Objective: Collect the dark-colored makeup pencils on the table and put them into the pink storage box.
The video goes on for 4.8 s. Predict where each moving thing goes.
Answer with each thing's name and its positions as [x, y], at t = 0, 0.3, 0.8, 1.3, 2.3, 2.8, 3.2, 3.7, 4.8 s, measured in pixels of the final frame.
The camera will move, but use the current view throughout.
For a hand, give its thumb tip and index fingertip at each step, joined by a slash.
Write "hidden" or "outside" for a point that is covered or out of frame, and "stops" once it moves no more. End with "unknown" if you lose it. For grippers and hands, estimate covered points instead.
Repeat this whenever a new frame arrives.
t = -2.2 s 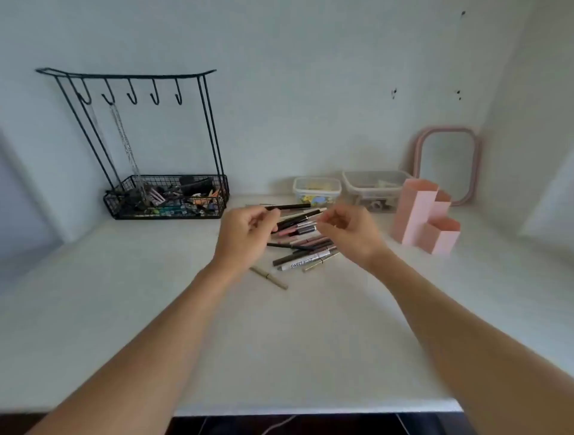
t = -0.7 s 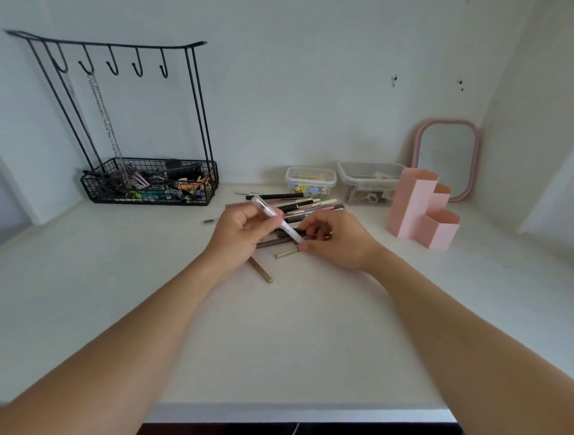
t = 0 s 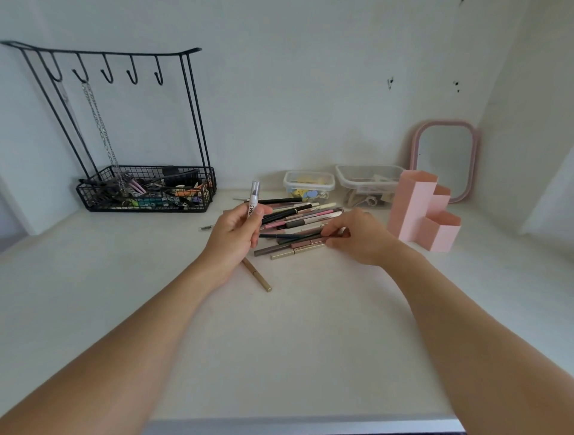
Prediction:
white makeup pencil with clear cap: [252, 206] [247, 209] [241, 200] [277, 211] [255, 192] [250, 189] [263, 190] [240, 193] hidden
rose-pink makeup pencil: [309, 242] [313, 241] [306, 208] [288, 214] [252, 190] [245, 191] [258, 193] [235, 190] [215, 181]
grey-brown makeup pencil: [278, 248] [278, 248] [278, 248] [278, 248] [278, 248] [278, 248] [290, 252] hidden [220, 178]
navy makeup pencil: [283, 236] [283, 236] [283, 236] [283, 236] [283, 236] [283, 236] [283, 236] [283, 236] [269, 240]
left hand: [258, 206]/[272, 210] [253, 202]/[269, 207] [242, 195]/[263, 208] [280, 217]/[296, 213] [260, 195]/[261, 214] [260, 194]/[255, 214] [271, 196]/[276, 215] [248, 189]/[256, 208] [237, 187]/[244, 184]
right hand: [329, 241]/[323, 236] [328, 243]/[326, 238] [316, 209]/[311, 210] [287, 217]/[287, 222] [318, 239]/[313, 236] [316, 244]/[312, 237] [313, 245]/[311, 241] [318, 238]/[321, 236] [288, 244]/[291, 243]

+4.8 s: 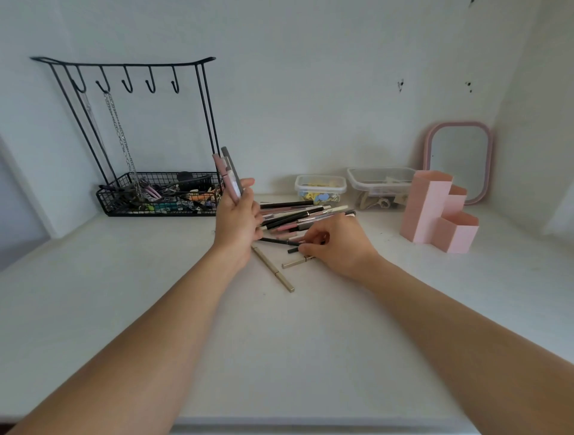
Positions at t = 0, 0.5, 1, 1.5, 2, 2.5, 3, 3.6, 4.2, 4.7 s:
rose-pink makeup pencil: [228, 184] [252, 187] [268, 186] [295, 204] [251, 183] [268, 189] [266, 188] [299, 200] [248, 185] [263, 188]
grey-brown makeup pencil: [234, 178] [260, 187] [277, 192] [303, 205] [260, 185] [273, 191] [273, 189] [305, 204] [254, 186] [269, 191]
navy makeup pencil: [282, 241] [289, 185] [313, 219] [307, 207] [260, 174] [275, 178] [278, 177] [308, 191] [259, 174] [275, 179]
dark green makeup pencil: [294, 250] [294, 250] [294, 250] [294, 250] [294, 250] [324, 245] [335, 192] [310, 202] hidden hidden
slim pale pink makeup pencil: hidden hidden hidden hidden hidden hidden [329, 243] [324, 244] [320, 246] [317, 206]
left hand: [250, 189]/[256, 186] [277, 192]/[267, 206] [296, 192]/[309, 215] [319, 214]/[306, 241] [282, 187]/[274, 202] [292, 196]/[280, 220] [294, 187]/[283, 214] [325, 223]/[322, 234] [279, 185]/[270, 211] [293, 193]/[280, 216]
right hand: [300, 246]/[303, 244] [321, 214]/[319, 218] [344, 179]/[340, 180] [327, 194]/[323, 185] [331, 243]/[327, 244] [332, 247]/[328, 243] [330, 195]/[329, 196] [310, 210]/[308, 211] [334, 240]/[330, 238] [326, 216]/[323, 217]

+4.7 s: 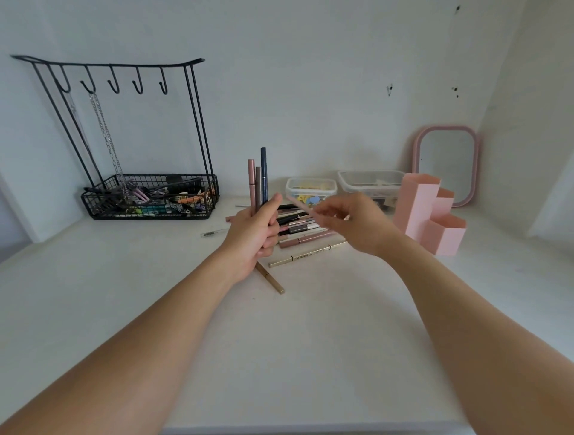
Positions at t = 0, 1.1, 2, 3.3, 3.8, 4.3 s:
rose-pink makeup pencil: [253, 191] [279, 196] [244, 191] [243, 191] [243, 190] [247, 193]
grey-brown makeup pencil: [258, 194] [287, 200] [249, 194] [252, 193] stops
navy makeup pencil: [265, 182] [291, 188] [251, 185] [251, 182] [251, 184] [260, 185]
dark green makeup pencil: hidden [291, 187] [250, 182] [246, 177] [239, 179] [250, 182]
slim pale pink makeup pencil: [307, 209] [296, 193] [257, 187] [259, 189] [257, 188] hidden
dusty pink makeup pencil: [306, 239] hidden [309, 241] [267, 211] [258, 193] hidden
slim white makeup pencil: hidden hidden hidden [302, 235] [311, 250] [315, 249]
left hand: [283, 195]/[270, 219] [307, 210]/[298, 223] [278, 192]/[270, 216] [276, 194]/[276, 212] [277, 196]/[270, 206] [285, 201]/[270, 214]
right hand: [317, 218]/[313, 219] [311, 201]/[300, 202] [327, 239]/[330, 239] [317, 236]/[316, 231] [327, 245]/[327, 241] [330, 248]/[329, 243]

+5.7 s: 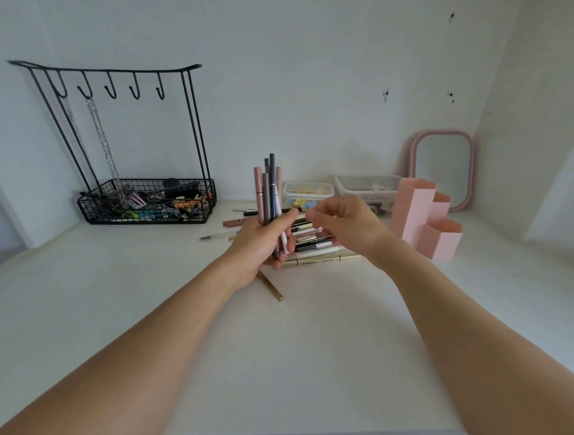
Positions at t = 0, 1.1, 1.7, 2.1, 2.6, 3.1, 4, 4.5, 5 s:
rose-pink makeup pencil: [260, 198] [245, 195] [264, 199] [278, 201] [248, 193] [238, 195] [265, 200] [272, 204] [263, 199]
grey-brown makeup pencil: [266, 201] [253, 197] [270, 203] [284, 209] [256, 195] [244, 193] [272, 204] [280, 208] [270, 201]
navy makeup pencil: [274, 193] [260, 187] [279, 192] [295, 198] [260, 183] [250, 185] [280, 194] [288, 196] [277, 190]
dark green makeup pencil: [268, 188] [250, 186] [265, 189] [279, 187] [248, 179] [242, 184] [272, 188] [280, 188] [267, 188]
dusty pink makeup pencil: [279, 190] [255, 188] [272, 189] hidden hidden hidden hidden hidden hidden
slim white makeup pencil: [281, 222] [264, 201] hidden hidden hidden hidden hidden hidden hidden
white makeup pencil with beige cap: hidden [312, 254] [305, 203] [293, 210] [262, 182] [257, 182] [287, 190] [295, 193] [282, 187]
pink and silver makeup pencil: hidden hidden hidden hidden [313, 254] [314, 255] [307, 194] [295, 204] [287, 188]
left hand: [298, 209]/[291, 231] [284, 202]/[270, 226] [310, 222]/[301, 222] [313, 234]/[306, 231] [286, 204]/[277, 214] [280, 200]/[268, 215] [313, 222]/[300, 235] [316, 233]/[304, 238] [304, 213]/[286, 229]
right hand: [308, 214]/[310, 223] [333, 254]/[332, 250] [303, 215]/[302, 217] [292, 225]/[294, 223] [324, 231]/[323, 232] [338, 253]/[334, 250] [304, 214]/[302, 216] [293, 225]/[293, 225] [339, 238]/[336, 240]

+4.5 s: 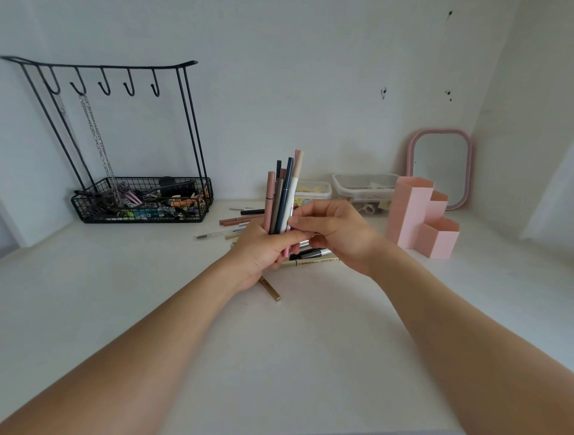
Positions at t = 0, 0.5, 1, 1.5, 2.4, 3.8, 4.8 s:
rose-pink makeup pencil: [269, 203] [259, 198] [256, 199] [260, 197] hidden hidden hidden
grey-brown makeup pencil: [276, 206] [267, 199] hidden hidden hidden hidden hidden
navy makeup pencil: [284, 195] [274, 189] [265, 189] [271, 189] [322, 217] hidden hidden
dark green makeup pencil: [277, 187] [264, 186] [261, 190] [266, 188] [320, 191] [490, 176] [433, 183]
white makeup pencil with beige cap: [291, 192] [279, 186] [270, 187] [278, 185] [336, 207] [505, 188] [457, 191]
pink and silver makeup pencil: [291, 203] [284, 186] [276, 194] [283, 185] [336, 195] hidden [448, 184]
white makeup pencil with grey cap: [319, 253] [319, 253] [326, 252] [315, 190] hidden hidden hidden
left hand: [313, 232]/[301, 237] [300, 212]/[282, 228] [294, 213]/[289, 230] [310, 216]/[285, 227] [324, 250]/[324, 228] [320, 257]/[319, 237] [319, 257]/[317, 239]
right hand: [290, 223]/[290, 224] [336, 237]/[333, 239] [346, 250]/[340, 248] [314, 206]/[315, 205] [290, 206]/[292, 217] [462, 171]/[471, 183] [424, 171]/[418, 191]

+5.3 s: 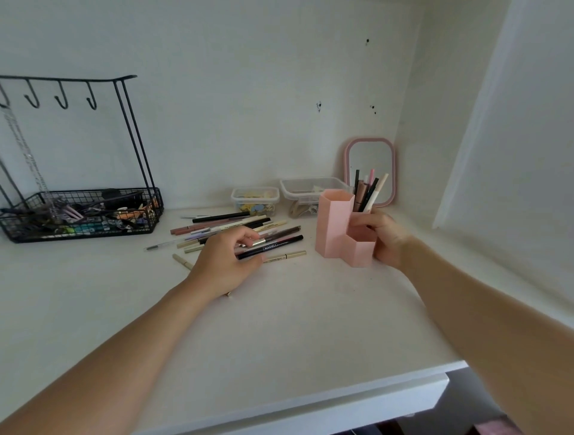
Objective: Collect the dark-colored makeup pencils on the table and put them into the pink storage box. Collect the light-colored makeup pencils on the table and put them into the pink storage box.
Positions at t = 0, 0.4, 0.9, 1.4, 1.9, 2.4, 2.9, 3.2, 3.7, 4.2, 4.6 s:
dark green makeup pencil: [356, 183] [347, 180] stops
pink hexagonal storage box: [345, 229] [336, 217] stops
black makeup pencil with white lettering: [270, 247] [270, 247] [270, 247] [260, 255] [268, 224] [238, 227] [247, 215] [217, 210] [214, 207] [207, 203] [229, 208]
pink and silver makeup pencil: hidden hidden hidden hidden [256, 253] [256, 253] [256, 253] [256, 253] [256, 254] [253, 209] [227, 222]
left hand: [262, 256]/[261, 238] [257, 260]/[254, 240] [243, 248]/[244, 241] [241, 247]/[237, 247] [247, 251]/[238, 250] [236, 227]/[239, 227] [236, 221]/[241, 234] [210, 215]/[224, 211] [212, 205]/[214, 226] [214, 201]/[224, 215] [243, 214]/[244, 220]
right hand: [348, 227]/[341, 215] [339, 219]/[343, 204] [268, 227]/[266, 224] [268, 248]/[266, 248] [266, 219]/[262, 218] [255, 236]/[250, 226] [250, 217]/[253, 202] [272, 250]/[270, 248] [276, 251]/[274, 249] [264, 223]/[266, 228] [233, 233]/[232, 239]

